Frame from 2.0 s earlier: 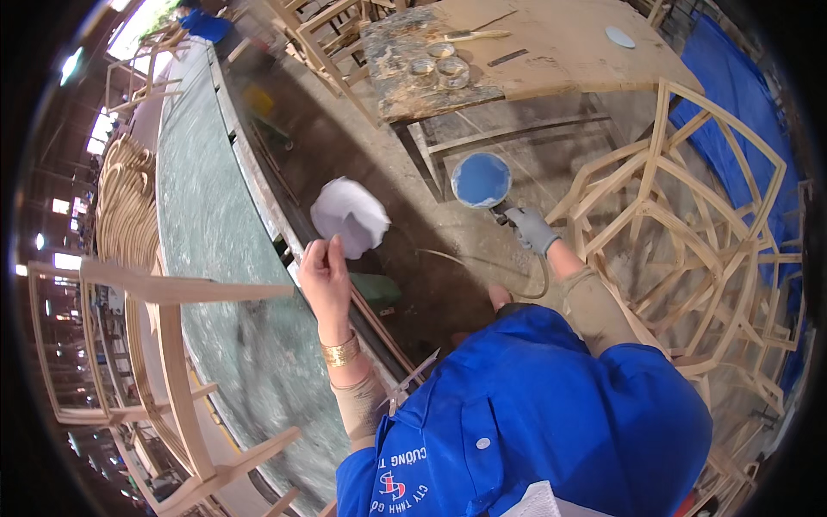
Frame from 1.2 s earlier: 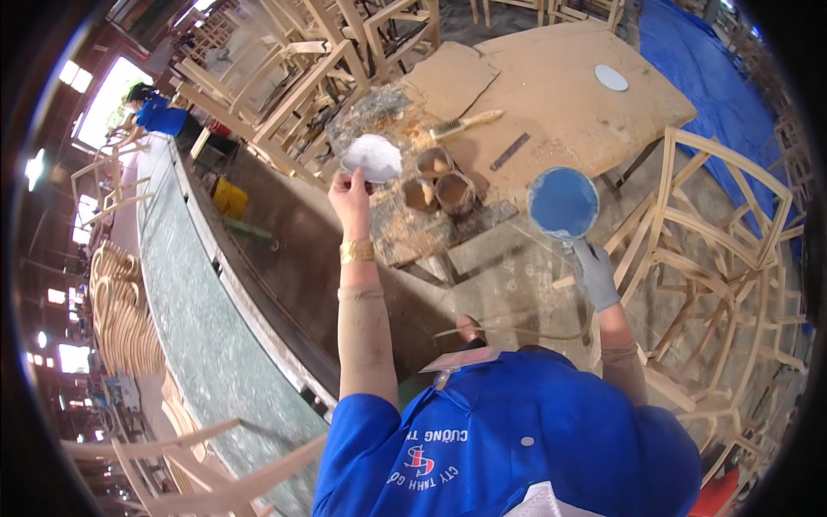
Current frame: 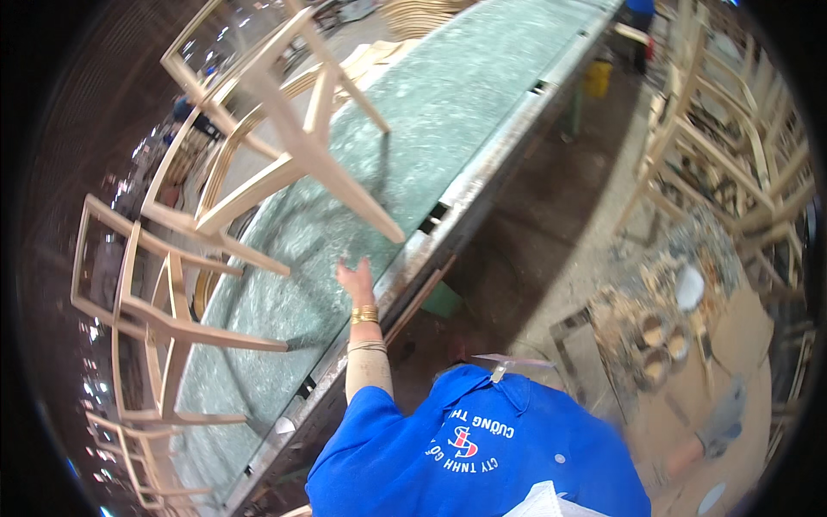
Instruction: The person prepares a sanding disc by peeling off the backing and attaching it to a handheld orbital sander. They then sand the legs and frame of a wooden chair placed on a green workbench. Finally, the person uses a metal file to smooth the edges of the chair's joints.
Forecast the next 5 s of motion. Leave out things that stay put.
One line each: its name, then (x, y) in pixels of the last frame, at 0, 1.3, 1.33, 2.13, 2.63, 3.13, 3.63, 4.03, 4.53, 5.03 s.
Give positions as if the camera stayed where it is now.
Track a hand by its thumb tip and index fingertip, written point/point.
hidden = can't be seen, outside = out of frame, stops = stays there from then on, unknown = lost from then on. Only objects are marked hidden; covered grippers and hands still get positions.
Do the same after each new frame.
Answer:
orbital sander with blue pad: (734, 392) (720, 426) stops
P180 sanding disc with tan backing: (712, 496) (712, 496) (712, 496) (712, 496) (717, 495) (703, 458) (653, 352) (600, 299) (563, 311) (564, 317)
wooden chair frame: (265, 149) (210, 203) (222, 181) hidden hidden hidden (267, 199) stops
left hand: (357, 255)/(341, 254) (202, 287)/(210, 273) (211, 273)/(218, 260) (686, 258)/(696, 237) (767, 328)/(778, 309) (674, 466)/(686, 456) (625, 350)/(627, 360) (573, 291)/(577, 290) (575, 278)/(586, 273) (559, 292)/(557, 293)
right hand: (730, 372)/(730, 372) (322, 229)/(322, 211) (323, 230)/(324, 212) (698, 481)/(698, 490) (712, 494)/(709, 496) (671, 475)/(676, 475) (628, 369)/(632, 369) (610, 314)/(616, 309) (578, 302)/(583, 295) (605, 301)/(601, 296)

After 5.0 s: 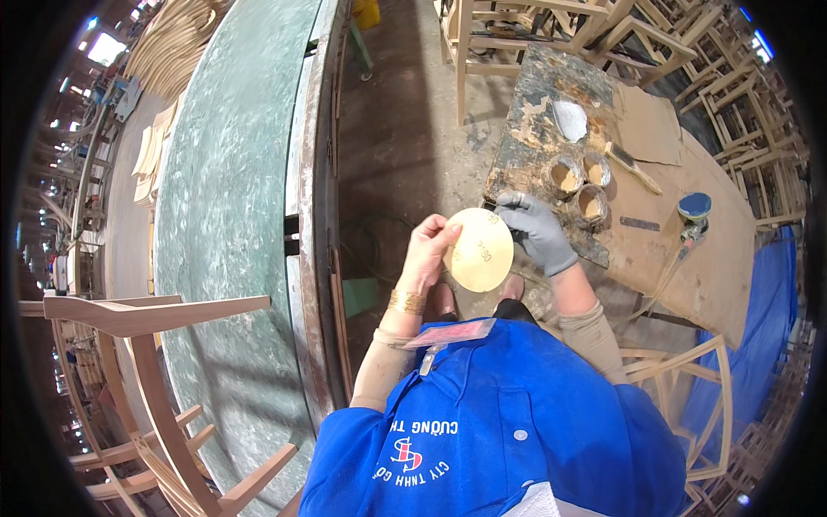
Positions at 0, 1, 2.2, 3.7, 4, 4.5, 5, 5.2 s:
P180 sanding disc with tan backing: (478, 249) (464, 224) (473, 226) (479, 238) (478, 238) (490, 223) (480, 235) (478, 232)
left hand: (455, 227)/(453, 229) (456, 241)/(463, 212) (460, 247)/(470, 220) stops
right hand: (506, 204)/(498, 201) (469, 225)/(465, 228) (474, 231)/(470, 236) (481, 239)/(478, 241) (482, 240)/(478, 245) (484, 234)/(482, 241) stops

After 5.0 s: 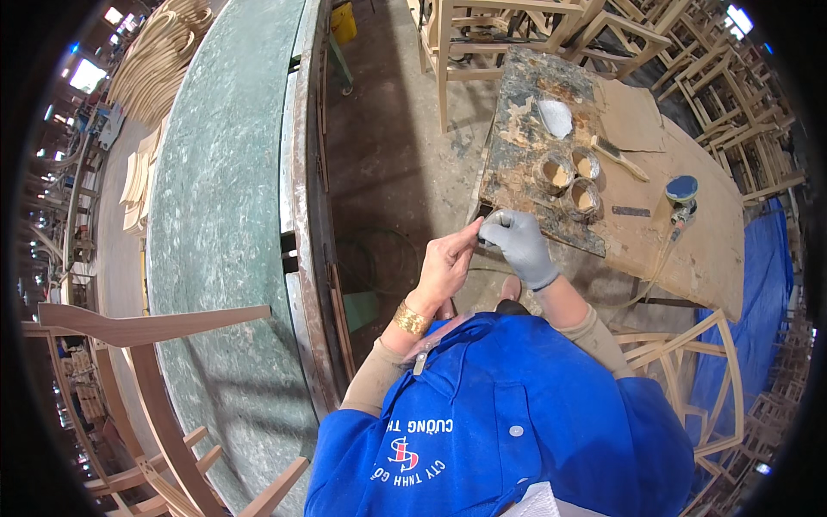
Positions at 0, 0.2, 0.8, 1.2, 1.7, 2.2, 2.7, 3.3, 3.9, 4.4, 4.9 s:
P180 sanding disc with tan backing: (482, 226) (480, 224) (481, 229) (482, 229) (489, 215) (483, 230) (481, 231) (491, 242) (500, 247) (483, 229) (474, 218)
left hand: (468, 245)/(479, 219) (467, 245)/(475, 219) (470, 247)/(477, 220) (471, 249)/(481, 219) (470, 242)/(477, 220) (471, 252)/(480, 222) (469, 253)/(475, 227) (464, 238)/(470, 223) (460, 239)/(466, 239) (439, 211)/(441, 213) (473, 230)/(467, 211)
right hand: (484, 227)/(482, 233) (483, 226)/(480, 232) (487, 228)/(483, 235) (489, 231)/(485, 235) (489, 231)/(485, 236) (487, 231)/(485, 237) (484, 234)/(481, 240) (514, 215)/(516, 200) (511, 223)/(501, 213) (506, 228)/(505, 215) (482, 239)/(482, 238)

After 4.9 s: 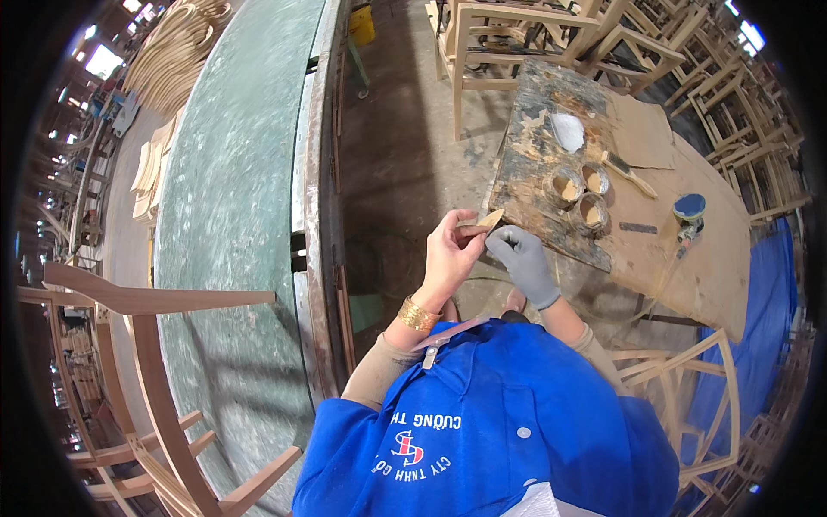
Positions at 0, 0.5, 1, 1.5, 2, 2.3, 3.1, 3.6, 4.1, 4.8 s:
P180 sanding disc with tan backing: (483, 224) (470, 209) (473, 220) (475, 222) (481, 216) (484, 214) (482, 213) (479, 211) (473, 218) (491, 215)
left hand: (482, 235)/(477, 216) (477, 244)/(478, 240) (476, 241)/(481, 241) (476, 243)/(482, 242) (476, 239)/(481, 239) (483, 237)/(488, 237) stops
right hand: (490, 244)/(490, 244) (491, 240)/(489, 236) (494, 243)/(491, 239) (495, 248)/(493, 243) (497, 246)/(497, 243) (504, 242)/(502, 242) (502, 238)/(501, 238) (501, 241)/(498, 236) (510, 238)/(503, 238) (509, 245)/(510, 247)

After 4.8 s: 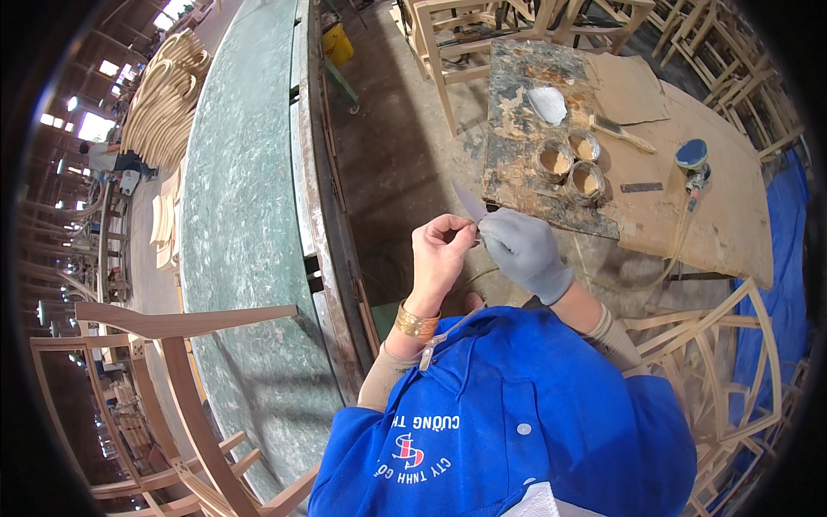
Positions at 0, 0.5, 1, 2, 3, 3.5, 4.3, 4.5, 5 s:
P180 sanding disc with tan backing: (470, 204) (469, 204) (454, 209) (497, 201) (510, 185) (507, 189) (508, 195) (508, 194) (632, 152)
left hand: (471, 225)/(475, 226) (474, 225)/(478, 224) (473, 222)/(476, 225) (469, 209)/(481, 202) (487, 232)/(494, 197) (485, 236)/(493, 200) (484, 238)/(497, 208) (486, 236)/(495, 208) (607, 142)/(599, 120)
right hand: (491, 230)/(492, 231) (494, 228)/(492, 226) (493, 227)/(489, 228) (539, 190)/(537, 188) (500, 208)/(500, 217) (498, 214)/(496, 219) (503, 220)/(500, 228) (503, 218)/(501, 230) (687, 217)/(659, 191)

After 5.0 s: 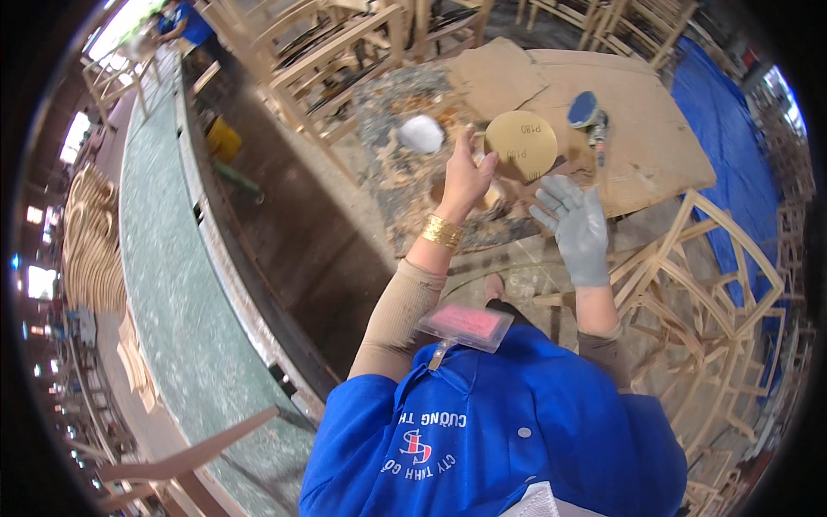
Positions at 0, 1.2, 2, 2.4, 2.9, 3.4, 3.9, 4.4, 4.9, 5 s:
P180 sanding disc with tan backing: (521, 146) (549, 155) (549, 155) (549, 155) (540, 160) (571, 180) (544, 198) (512, 218) (475, 242) (428, 230)
left hand: (488, 152)/(473, 135) (442, 126)/(457, 134) (456, 26)/(472, 37) (568, 127)/(562, 115) (528, 179)/(548, 159) (572, 187)/(584, 182) (554, 329)/(537, 313) (530, 315)/(529, 313) (462, 252)/(465, 244) (418, 237)/(419, 215)
right hand: (592, 190)/(556, 177) (517, 171)/(505, 147) (566, 177)/(570, 163) (636, 201)/(629, 188) (594, 318)/(596, 318) (567, 312)/(568, 304) (576, 355)/(564, 343) (523, 314)/(528, 309) (525, 315)/(525, 315) (516, 310)/(519, 308)

